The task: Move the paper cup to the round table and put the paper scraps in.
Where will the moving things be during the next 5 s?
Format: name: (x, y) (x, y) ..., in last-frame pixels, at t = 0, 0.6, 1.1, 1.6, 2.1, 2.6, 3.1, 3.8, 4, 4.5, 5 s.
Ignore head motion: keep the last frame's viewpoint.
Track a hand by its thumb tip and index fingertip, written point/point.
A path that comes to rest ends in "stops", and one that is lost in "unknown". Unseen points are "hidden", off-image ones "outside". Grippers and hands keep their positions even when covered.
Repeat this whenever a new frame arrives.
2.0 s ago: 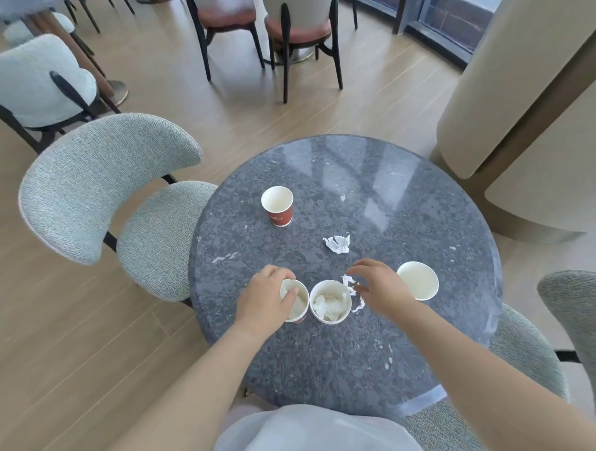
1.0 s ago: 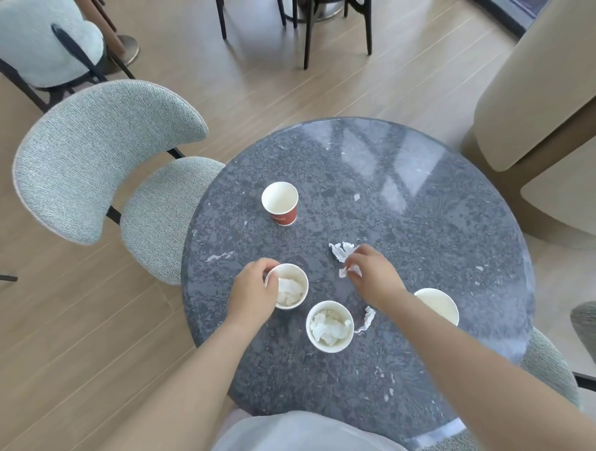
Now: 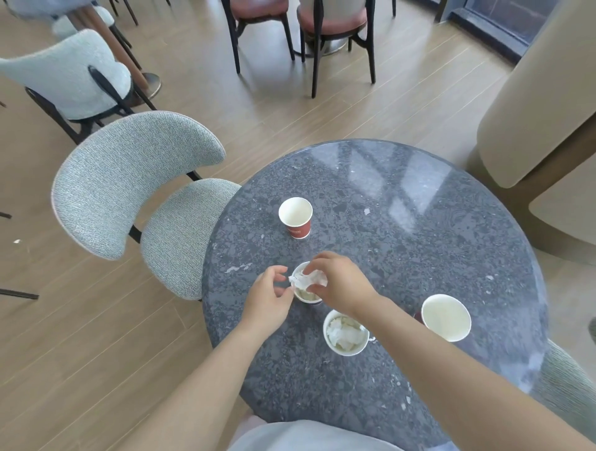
stack of red paper cups: (346, 333) (346, 333) (346, 333) (346, 333) (346, 333) (349, 328) (358, 309) (261, 232) (250, 239) (255, 245) (268, 248)
red paper cup: (445, 317) (445, 317) (445, 317) (445, 317) (445, 317) (453, 313) (446, 309) (320, 193) (297, 181) (294, 213) (293, 217)
twisted white paper strip: (372, 338) (372, 338) (377, 334) (378, 303) hidden hidden hidden hidden hidden hidden hidden
left hand: (292, 284)/(288, 267) (314, 300)/(324, 289) (327, 319)/(335, 306) (317, 308)/(329, 299) (312, 315)/(330, 308) (338, 344)/(340, 336) (351, 317)/(350, 311) (255, 245)/(252, 239) (245, 252)/(241, 246) (251, 259)/(247, 254) (267, 267)/(268, 262)
right hand: (310, 285)/(305, 271) (359, 300)/(351, 287) (374, 338)/(363, 323) (376, 304)/(367, 300) (387, 318)/(379, 308) (420, 326)/(407, 312) (426, 325)/(407, 308) (310, 208)/(297, 202) (283, 197)/(273, 194) (286, 227)/(282, 219) (325, 271)/(313, 262)

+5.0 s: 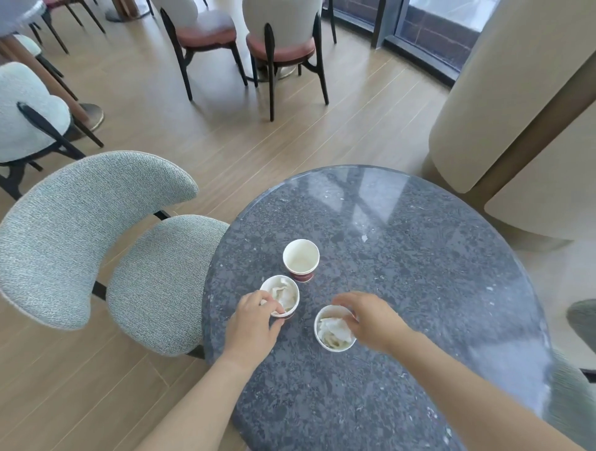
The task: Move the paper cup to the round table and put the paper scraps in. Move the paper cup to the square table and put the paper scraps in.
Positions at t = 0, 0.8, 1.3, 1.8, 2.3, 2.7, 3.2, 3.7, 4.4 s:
red paper cup with tissue: (334, 328) (299, 238) (314, 251) (326, 253) (342, 288) (281, 328) outside outside outside
stack of red paper cups: (280, 297) (261, 296) (264, 294) (280, 289) (301, 325) (245, 373) outside outside outside
red paper cup: (302, 272) (302, 272) (309, 273) (317, 285) (345, 327) (298, 363) outside outside outside
left hand: (283, 318)/(283, 311) (261, 307)/(259, 302) (265, 307)/(265, 302) (280, 295)/(280, 287) (302, 324)/(298, 309) (248, 371)/(241, 355) outside outside outside
right hand: (347, 313)/(331, 305) (316, 225)/(309, 221) (298, 286)/(297, 268) (334, 284)/(310, 270) (340, 311)/(323, 290) (298, 346)/(276, 337) outside outside outside

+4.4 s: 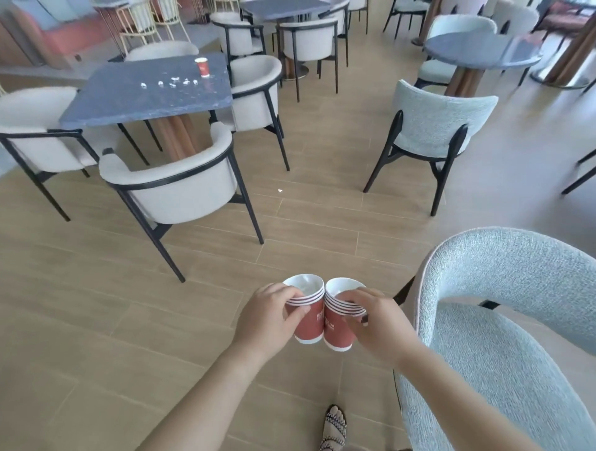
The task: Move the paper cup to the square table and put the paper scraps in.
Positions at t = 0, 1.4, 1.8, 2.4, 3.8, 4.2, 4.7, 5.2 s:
red paper cup with tissue: (344, 288) (309, 103) (309, 83) (263, 69) (213, 79) stops
stack of red paper cups: (306, 308) (289, 113) (294, 91) (251, 76) (207, 84) stops
red paper cup: (340, 328) (304, 110) (307, 89) (262, 74) (223, 79) stops
left hand: (306, 305)/(302, 300) (288, 102)/(287, 102) (293, 83)/(293, 83) (249, 69)/(250, 69) (232, 66)/(227, 64) (268, 93)/(266, 94) (276, 156)/(275, 157) (276, 192)/(275, 192)
right hand: (350, 317)/(335, 302) (310, 106)/(305, 100) (312, 83)/(307, 81) (267, 68)/(263, 67) (242, 65)/(238, 64) (273, 89)/(271, 90) (282, 154)/(280, 155) (280, 189)/(279, 189)

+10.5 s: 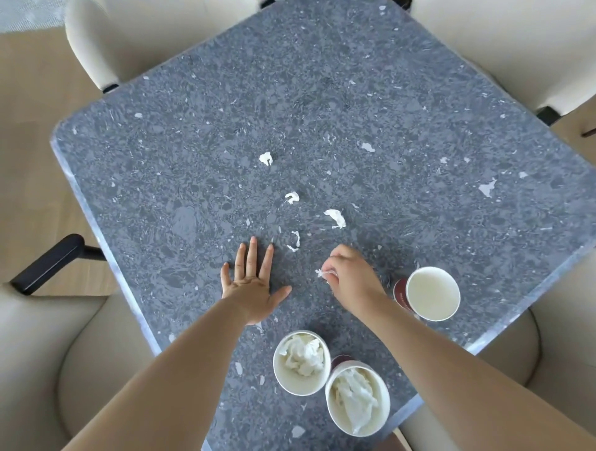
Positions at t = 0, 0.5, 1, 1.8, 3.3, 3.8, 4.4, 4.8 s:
red paper cup with tissue: (358, 399) (358, 399) (358, 399) (358, 399) (358, 399) (353, 384) (371, 361) (417, 340)
stack of red paper cups: (302, 363) (302, 363) (302, 363) (302, 363) (302, 363) (307, 357) (332, 333) (355, 337)
red paper cup: (343, 362) (343, 362) (343, 362) (343, 362) hidden hidden (352, 376) (383, 363)
white paper scrap: (292, 197) (292, 197) (292, 197) (280, 168) hidden hidden hidden hidden
white paper scrap: (335, 218) (335, 218) (335, 218) (330, 192) hidden hidden hidden hidden
white paper scrap: (325, 272) (313, 267) hidden hidden hidden hidden hidden hidden
left hand: (289, 286)/(269, 246) (284, 276)/(266, 242) (275, 238)/(262, 209) (275, 167)/(279, 162) (341, 402)/(366, 377) (317, 401)/(334, 367) (337, 353)/(349, 326) (363, 348)/(376, 329)
right hand: (325, 269)/(325, 268) (315, 265)/(311, 264) (303, 238)/(300, 238) (338, 189)/(331, 189) (371, 416)/(367, 400) (344, 429)/(347, 409) (360, 402)/(360, 387) (418, 393)/(414, 372)

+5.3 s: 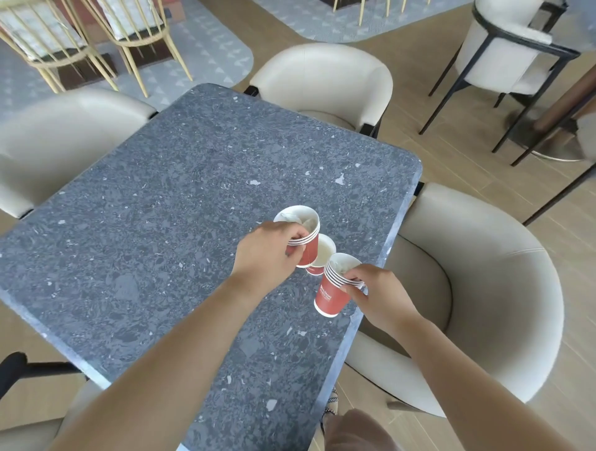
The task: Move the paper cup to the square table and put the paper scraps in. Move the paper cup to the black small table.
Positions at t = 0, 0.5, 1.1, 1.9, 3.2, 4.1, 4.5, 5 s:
red paper cup with tissue: (344, 266) (351, 249) (346, 238) (338, 232) hidden hidden hidden hidden
stack of red paper cups: (301, 234) (310, 231) (301, 239) (299, 244) outside hidden hidden hidden
red paper cup: (332, 298) (340, 279) (336, 266) (333, 265) outside hidden hidden hidden
red paper cup: (319, 256) (319, 256) (319, 256) (308, 262) outside hidden hidden hidden
left hand: (300, 246)/(306, 235) (310, 242)/(314, 232) (311, 252)/(306, 245) (302, 254)/(307, 234) unknown
right hand: (345, 286)/(343, 277) (355, 267)/(352, 262) (348, 253)/(347, 250) (340, 252)/(333, 238) unknown

